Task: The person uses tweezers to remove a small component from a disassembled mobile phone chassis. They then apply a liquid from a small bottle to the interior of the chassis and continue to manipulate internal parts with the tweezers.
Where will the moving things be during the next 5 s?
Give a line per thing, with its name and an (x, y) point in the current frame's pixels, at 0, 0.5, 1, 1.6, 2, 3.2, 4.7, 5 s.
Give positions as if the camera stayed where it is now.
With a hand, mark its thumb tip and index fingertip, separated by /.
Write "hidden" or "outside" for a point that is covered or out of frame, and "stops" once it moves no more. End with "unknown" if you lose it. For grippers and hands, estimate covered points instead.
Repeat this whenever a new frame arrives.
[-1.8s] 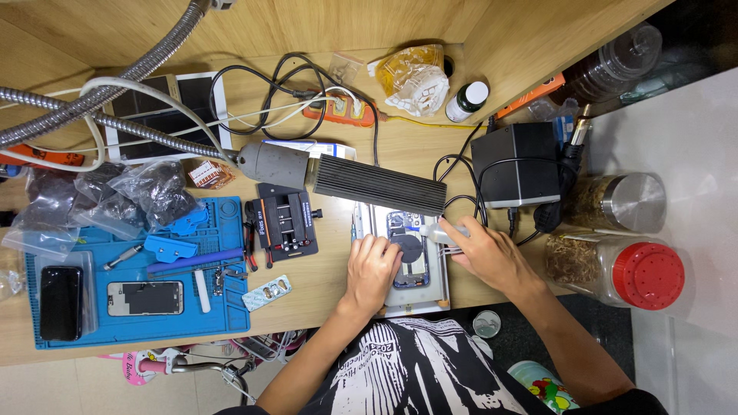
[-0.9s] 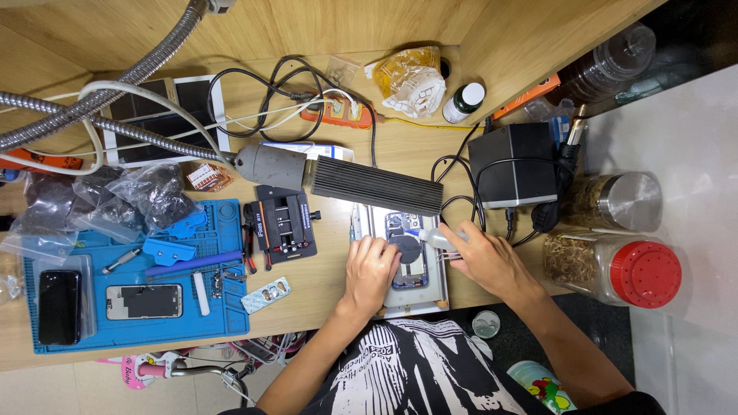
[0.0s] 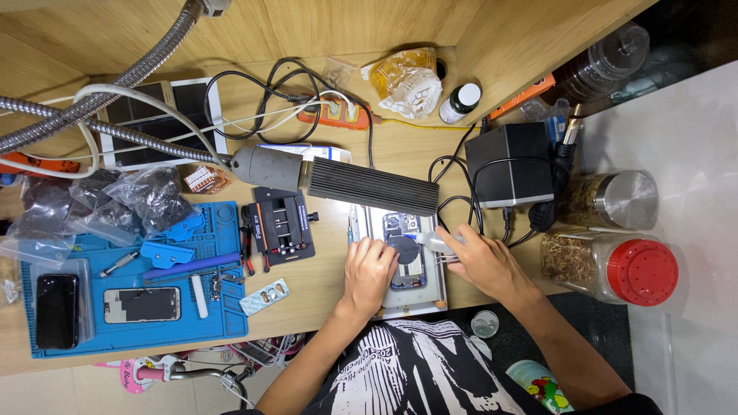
small clear squeeze bottle with blue nozzle: (436, 242) (435, 242) (432, 244) (432, 244) (433, 244) (458, 210) (421, 139) (421, 139)
metal tweezers: (449, 259) (448, 260) (446, 261) (445, 260) (446, 260) hidden (431, 228) (423, 237)
right hand: (448, 267)/(438, 228) (447, 267)/(438, 230) (441, 267)/(435, 231) (440, 267)/(433, 231) (443, 266)/(434, 231) (446, 214)/(464, 200) (431, 241)/(425, 228) (432, 246)/(423, 235)

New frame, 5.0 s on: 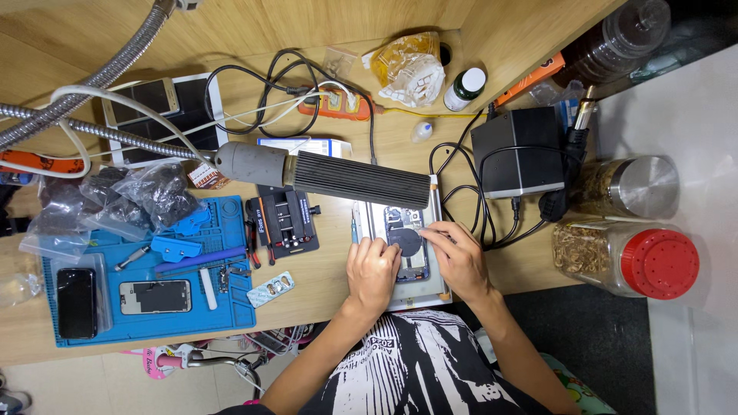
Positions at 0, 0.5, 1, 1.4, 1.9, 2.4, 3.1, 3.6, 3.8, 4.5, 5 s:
metal tweezers: (424, 232) (421, 236) (420, 235) (419, 231) (415, 226) (418, 238) (418, 241) (415, 238) (411, 238) (413, 238) (433, 238)
left hand: (399, 253)/(397, 247) (400, 254)/(398, 248) (399, 255)/(398, 248) (400, 256)/(397, 252) (398, 256)/(397, 252) (398, 256)/(398, 249) (395, 233)/(384, 228) (385, 230)/(380, 224) (386, 231)/(381, 224) (384, 232)/(381, 224) (386, 232)/(381, 231)
right hand: (434, 240)/(424, 230) (424, 241)/(421, 230) (424, 241)/(421, 228) (424, 238)/(420, 229) (423, 229)/(416, 223) (420, 242)/(415, 231) (417, 245)/(416, 233) (416, 243)/(414, 231) (410, 244)/(407, 232) (415, 243)/(412, 232) (429, 238)/(427, 226)

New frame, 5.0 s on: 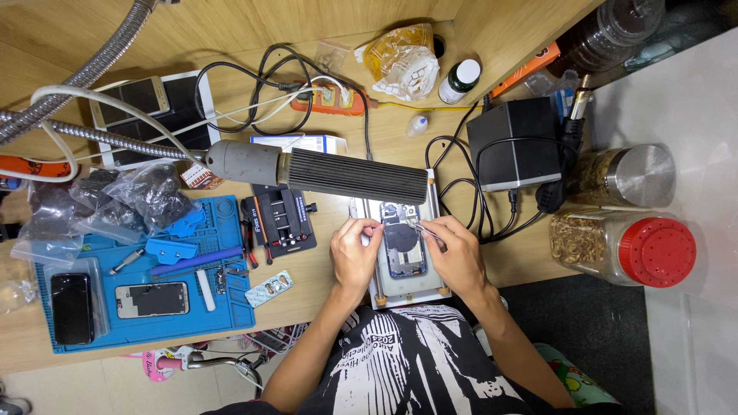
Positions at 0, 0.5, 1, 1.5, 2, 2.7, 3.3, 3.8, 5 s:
left hand: (382, 228)/(377, 227) (382, 228)/(377, 227) (385, 229)/(382, 224) (396, 244)/(398, 229) (398, 234)/(393, 214) (399, 232)/(390, 213) (391, 229)/(390, 212) stops

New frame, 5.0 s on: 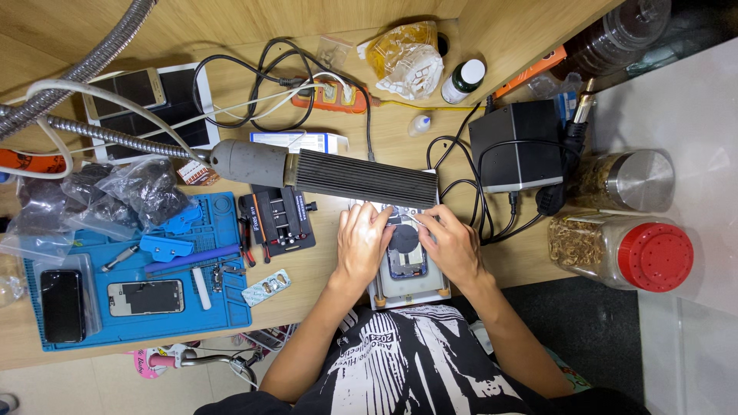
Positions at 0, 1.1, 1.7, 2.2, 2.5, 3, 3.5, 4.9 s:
metal tweezers: (423, 225) (421, 227) (429, 229) (428, 228) (435, 233) (436, 236) (436, 231) (423, 230)
left hand: (393, 229)/(391, 208) (401, 240)/(401, 219) (397, 245)/(398, 226) (398, 246)/(398, 228) (399, 245)/(398, 226) (400, 236)/(393, 225) (395, 228)/(390, 213) (392, 231)/(389, 211)

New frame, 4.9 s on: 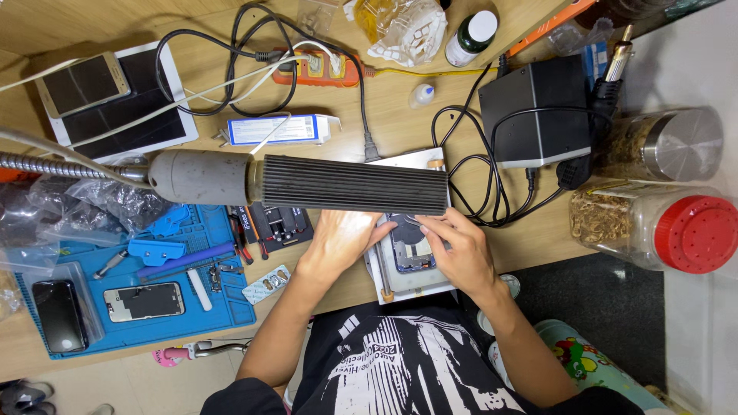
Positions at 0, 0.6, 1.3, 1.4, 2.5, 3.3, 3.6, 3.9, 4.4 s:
metal tweezers: (427, 222) (415, 218) (410, 215) (409, 215) (412, 216) (407, 213) stops
right hand: (427, 231)/(419, 216) (424, 221)/(416, 210) (418, 215)/(421, 207) stops

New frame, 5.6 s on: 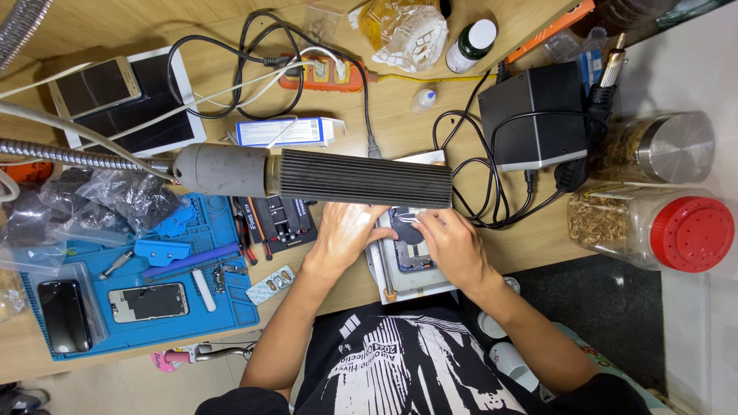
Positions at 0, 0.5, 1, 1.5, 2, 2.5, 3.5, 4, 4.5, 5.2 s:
right hand: (417, 228)/(419, 215) (416, 228)/(419, 221) (418, 227)/(418, 216) (417, 222)/(419, 211) (416, 220)/(414, 207) (414, 228)/(416, 220) (404, 235)/(411, 226) stops

